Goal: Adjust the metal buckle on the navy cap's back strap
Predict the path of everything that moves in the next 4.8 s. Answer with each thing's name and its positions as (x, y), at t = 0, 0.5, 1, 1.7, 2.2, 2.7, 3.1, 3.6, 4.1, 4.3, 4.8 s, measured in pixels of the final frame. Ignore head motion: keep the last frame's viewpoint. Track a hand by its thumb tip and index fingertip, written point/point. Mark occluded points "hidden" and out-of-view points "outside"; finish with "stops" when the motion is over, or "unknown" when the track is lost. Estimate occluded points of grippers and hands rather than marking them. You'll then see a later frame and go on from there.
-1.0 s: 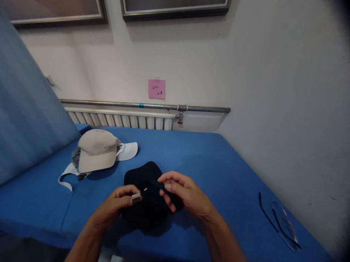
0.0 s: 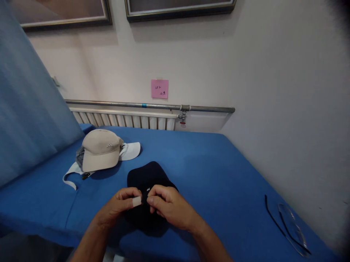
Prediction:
left hand: (140, 199)/(139, 203) (141, 203)/(139, 205) (142, 206)/(141, 207) (143, 198)/(142, 196) (145, 198)/(145, 195) (144, 196)/(144, 191) (146, 201)/(143, 194) (141, 193)/(141, 194) (144, 192)/(143, 196) (143, 192)/(142, 195) (142, 190)/(141, 196)
right hand: (148, 199)/(150, 207) (149, 200)/(150, 207) (148, 205)/(149, 211) (148, 200)/(150, 204) (154, 203)/(152, 195) (158, 204)/(152, 195) (156, 201)/(150, 196) (152, 196)/(154, 199) (150, 201)/(147, 200) (150, 200)/(147, 197) (152, 199)/(149, 202)

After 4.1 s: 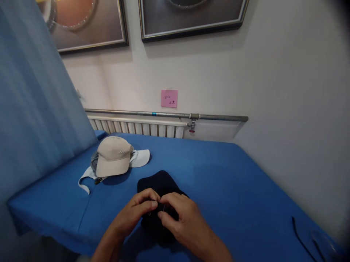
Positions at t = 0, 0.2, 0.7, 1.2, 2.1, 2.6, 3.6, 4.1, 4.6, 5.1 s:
navy baseball cap: (160, 205) (160, 205) (160, 206) (161, 207) (160, 208) (162, 208) (165, 208) (165, 207) (166, 207) (172, 189)
left hand: (156, 202)/(154, 206) (154, 201)/(153, 205) (154, 199)/(152, 206) (143, 200)/(140, 205) (155, 215)/(156, 214) (161, 214)/(160, 214) (161, 205)/(160, 214) (153, 221)/(164, 213) (157, 222)/(164, 212) (176, 173)/(176, 174)
right hand: (162, 212)/(159, 210) (162, 211)/(158, 207) (164, 210)/(161, 213) (166, 210)/(161, 209) (180, 211)/(169, 198) (171, 210)/(164, 205) (172, 208)/(174, 217) (176, 205)/(169, 198) (169, 211)/(166, 214) (183, 163)/(183, 165)

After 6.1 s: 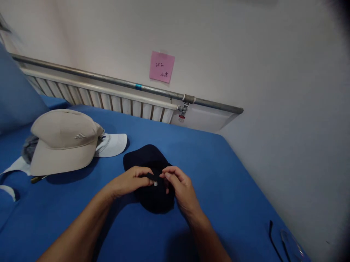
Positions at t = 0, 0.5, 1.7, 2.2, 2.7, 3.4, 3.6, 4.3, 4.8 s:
left hand: (153, 182)/(154, 185) (158, 188)/(159, 183) (160, 184)/(154, 186) (159, 188)/(156, 192) (156, 186)/(155, 191) (152, 187)/(155, 183) (145, 184)/(147, 179) (147, 176)/(146, 176) (147, 179)/(146, 179)
right hand: (166, 173)/(163, 173) (169, 184)/(167, 176) (162, 185)/(161, 185) (162, 190)/(161, 192) (168, 193)/(163, 193) (170, 185)/(164, 181) (177, 181)/(172, 177) (177, 177)/(172, 169) (171, 182)/(169, 172)

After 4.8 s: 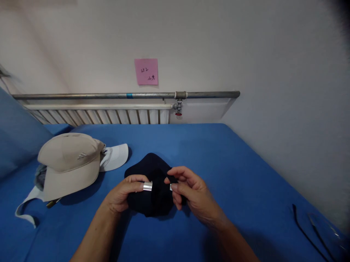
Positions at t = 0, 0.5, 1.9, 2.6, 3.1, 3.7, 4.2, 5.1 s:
left hand: (147, 186)/(148, 186) (159, 192)/(157, 193) (142, 187)/(143, 183) (142, 183)/(143, 182) (141, 186)/(142, 183) (141, 188)/(142, 185) (142, 195)/(144, 193) (144, 197)/(145, 196)
right hand: (172, 185)/(168, 175) (158, 198)/(152, 193) (164, 183)/(157, 167) (157, 192)/(147, 191) (156, 189)/(154, 198) (156, 192)/(156, 202) (157, 199)/(158, 207) (157, 197)/(154, 209)

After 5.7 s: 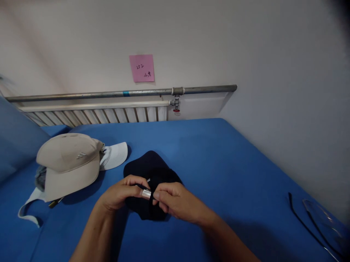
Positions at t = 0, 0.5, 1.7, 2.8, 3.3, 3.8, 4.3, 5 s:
left hand: (145, 194)/(149, 194) (145, 190)/(146, 191) (148, 186)/(149, 185) (150, 183)/(149, 182) (148, 187)/(149, 182) (151, 189)/(151, 180) (153, 182)/(153, 180) (153, 181)/(152, 178)
right hand: (156, 193)/(155, 205) (158, 190)/(156, 200) (156, 190)/(154, 198) (157, 188)/(155, 192) (155, 186)/(156, 192) (159, 189)/(157, 194) (158, 186)/(156, 193) (160, 189)/(159, 184)

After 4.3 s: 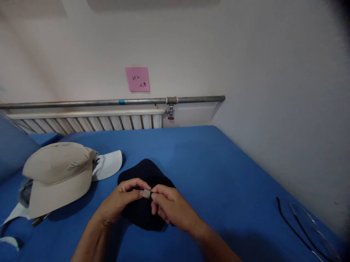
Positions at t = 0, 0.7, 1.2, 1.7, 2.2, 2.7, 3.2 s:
left hand: (147, 191)/(148, 189) (148, 190)/(147, 187) (146, 192)/(144, 194) (149, 189)/(146, 197) (134, 189)/(134, 196) (133, 185)/(131, 192) (143, 189)/(139, 197)
right hand: (153, 195)/(151, 203) (155, 198)/(154, 193) (155, 196)/(154, 195) (151, 202)/(149, 196) (156, 197)/(153, 195) (158, 199)/(151, 191) (161, 195)/(151, 188)

